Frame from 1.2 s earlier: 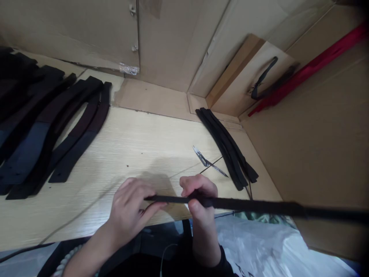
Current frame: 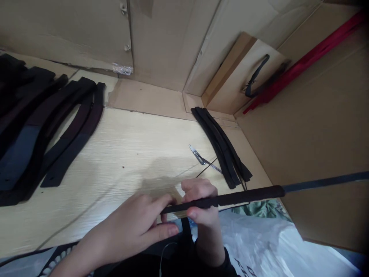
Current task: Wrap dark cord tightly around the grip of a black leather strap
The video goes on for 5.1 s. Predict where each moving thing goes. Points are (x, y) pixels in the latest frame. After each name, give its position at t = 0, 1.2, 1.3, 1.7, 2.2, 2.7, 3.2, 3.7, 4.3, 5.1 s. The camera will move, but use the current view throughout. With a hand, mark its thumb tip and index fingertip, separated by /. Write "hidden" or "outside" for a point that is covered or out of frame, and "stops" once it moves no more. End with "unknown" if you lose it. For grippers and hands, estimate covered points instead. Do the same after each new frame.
black strap with cord-wrapped grip: (245, 197) (211, 141) (210, 140) (209, 138) (211, 138) (209, 138) (211, 141) (214, 154) (216, 159) (210, 177)
dark cord: (206, 168) (195, 164) (192, 167) (192, 168) (198, 173) (200, 176) (225, 176) (215, 198) (203, 208) (176, 204)
curved black strip: (228, 145) (228, 145) (228, 145) (228, 145) (242, 147) (260, 149) (258, 150) (251, 148) (232, 144) (232, 144)
left hand: (174, 223)/(175, 219) (189, 167)/(180, 179) (189, 167)/(179, 180) (195, 166)/(188, 177) (197, 164)/(192, 179) (196, 165)/(191, 179) (198, 167)/(193, 182) (197, 177)/(192, 191) (195, 182)/(189, 198) (172, 199)/(180, 191)
right hand: (186, 219)/(185, 214) (245, 177)/(248, 175) (247, 179)/(249, 176) (267, 188)/(261, 186) (283, 211)/(279, 211) (273, 213)/(271, 217) (260, 186)/(260, 183) (261, 177)/(260, 175) (252, 182)/(249, 177) (157, 239)/(148, 203)

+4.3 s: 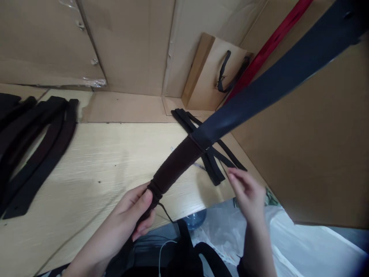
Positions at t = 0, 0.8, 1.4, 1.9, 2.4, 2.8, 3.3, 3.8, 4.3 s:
black strap with cord-wrapped grip: (180, 159) (170, 179) (166, 182) (139, 172) (123, 169) (110, 164) (116, 167) (123, 165) (129, 165)
dark cord: (166, 213) (136, 215) (136, 233) (145, 214) (143, 199) (123, 208) (114, 229) (114, 222) (117, 220)
left hand: (154, 188)/(156, 204) (128, 210)/(148, 199) (120, 217)/(141, 217) (102, 209)/(105, 262) (88, 207)/(87, 269) (87, 201)/(77, 271) (94, 201)/(87, 268) (100, 201)/(97, 269) (104, 201)/(104, 262)
right hand: (229, 176)/(227, 171) (109, 257)/(100, 219) (124, 241)/(126, 202) (134, 202)/(131, 213) (133, 201)/(133, 213) (122, 213)/(122, 227) (94, 224)/(90, 207) (109, 206)/(114, 220) (115, 199)/(113, 213)

